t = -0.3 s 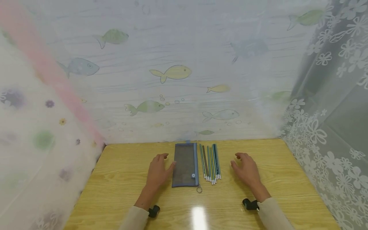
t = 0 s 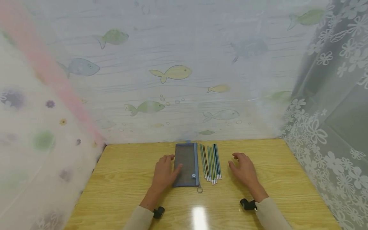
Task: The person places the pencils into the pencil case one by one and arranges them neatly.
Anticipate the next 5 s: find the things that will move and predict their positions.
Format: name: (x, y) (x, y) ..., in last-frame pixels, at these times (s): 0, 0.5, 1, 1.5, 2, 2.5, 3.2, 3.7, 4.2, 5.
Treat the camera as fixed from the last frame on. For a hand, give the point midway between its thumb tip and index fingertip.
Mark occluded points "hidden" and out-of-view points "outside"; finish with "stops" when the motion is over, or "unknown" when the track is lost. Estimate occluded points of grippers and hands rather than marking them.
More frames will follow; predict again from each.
blue striped pencil: (219, 161) (219, 161) (219, 161) (219, 161) (219, 161) (218, 161) (219, 161) (220, 159) (210, 160) (199, 164)
left hand: (176, 160) (187, 162) (193, 161) (195, 159) (195, 160) stops
right hand: (229, 158) (224, 159) (220, 161) (219, 162) (219, 167) (219, 167) (218, 166) (218, 165) (211, 165) (201, 168)

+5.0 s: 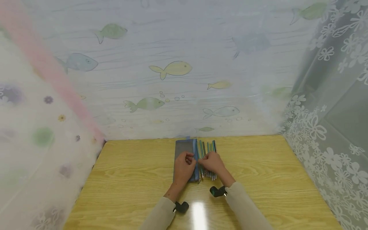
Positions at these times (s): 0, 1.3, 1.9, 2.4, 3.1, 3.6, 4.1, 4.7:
dark blue striped pencil: (216, 157) (216, 157) (216, 157) (216, 157) (216, 157) (216, 156) (214, 153) (204, 154)
right hand: (200, 164) (195, 162) (207, 156) (214, 157) (215, 159) (216, 159) (214, 156) (205, 157)

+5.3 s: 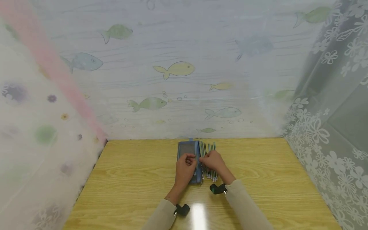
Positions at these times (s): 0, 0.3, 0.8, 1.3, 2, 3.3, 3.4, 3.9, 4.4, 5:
teal striped pencil: (216, 160) (216, 160) (216, 160) (216, 160) (216, 159) (207, 158) (205, 159) (201, 160) (199, 162) hidden
right hand: (201, 163) (199, 163) (199, 162) (207, 157) (215, 160) (208, 160) (206, 161) (201, 162) stops

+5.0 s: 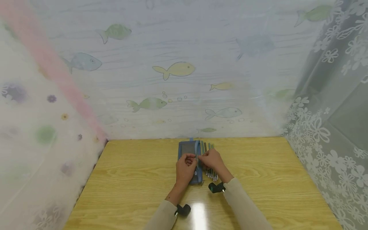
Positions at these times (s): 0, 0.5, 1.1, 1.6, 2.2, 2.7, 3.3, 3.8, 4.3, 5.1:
yellow striped pencil: (215, 161) (215, 161) (215, 161) (218, 162) (217, 162) (216, 162) (213, 161) (210, 161) (208, 162) (205, 163)
right hand: (199, 161) (208, 157) (215, 159) (216, 159) (216, 159) (215, 158) (211, 158) (209, 158) (208, 159) (204, 159)

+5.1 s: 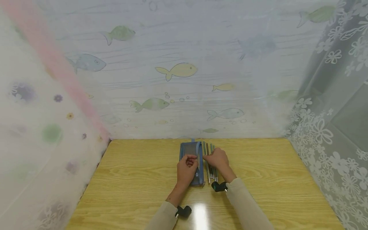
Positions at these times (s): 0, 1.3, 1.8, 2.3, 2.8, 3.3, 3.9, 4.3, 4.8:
right hand: (206, 159) (202, 158) (202, 159) (201, 159) (208, 158) (214, 158) stops

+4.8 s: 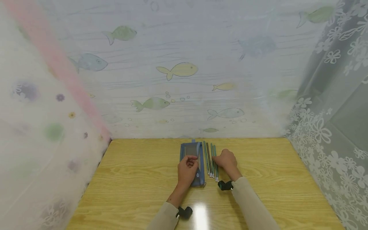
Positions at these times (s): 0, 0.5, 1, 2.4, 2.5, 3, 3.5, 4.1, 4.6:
teal striped pencil: (217, 163) (215, 161) (213, 160) (202, 161) (202, 161) (200, 162) hidden hidden hidden
right hand: (215, 159) (214, 159) (212, 159) (203, 160) (203, 160) (201, 160) (203, 158) (211, 156) (213, 160)

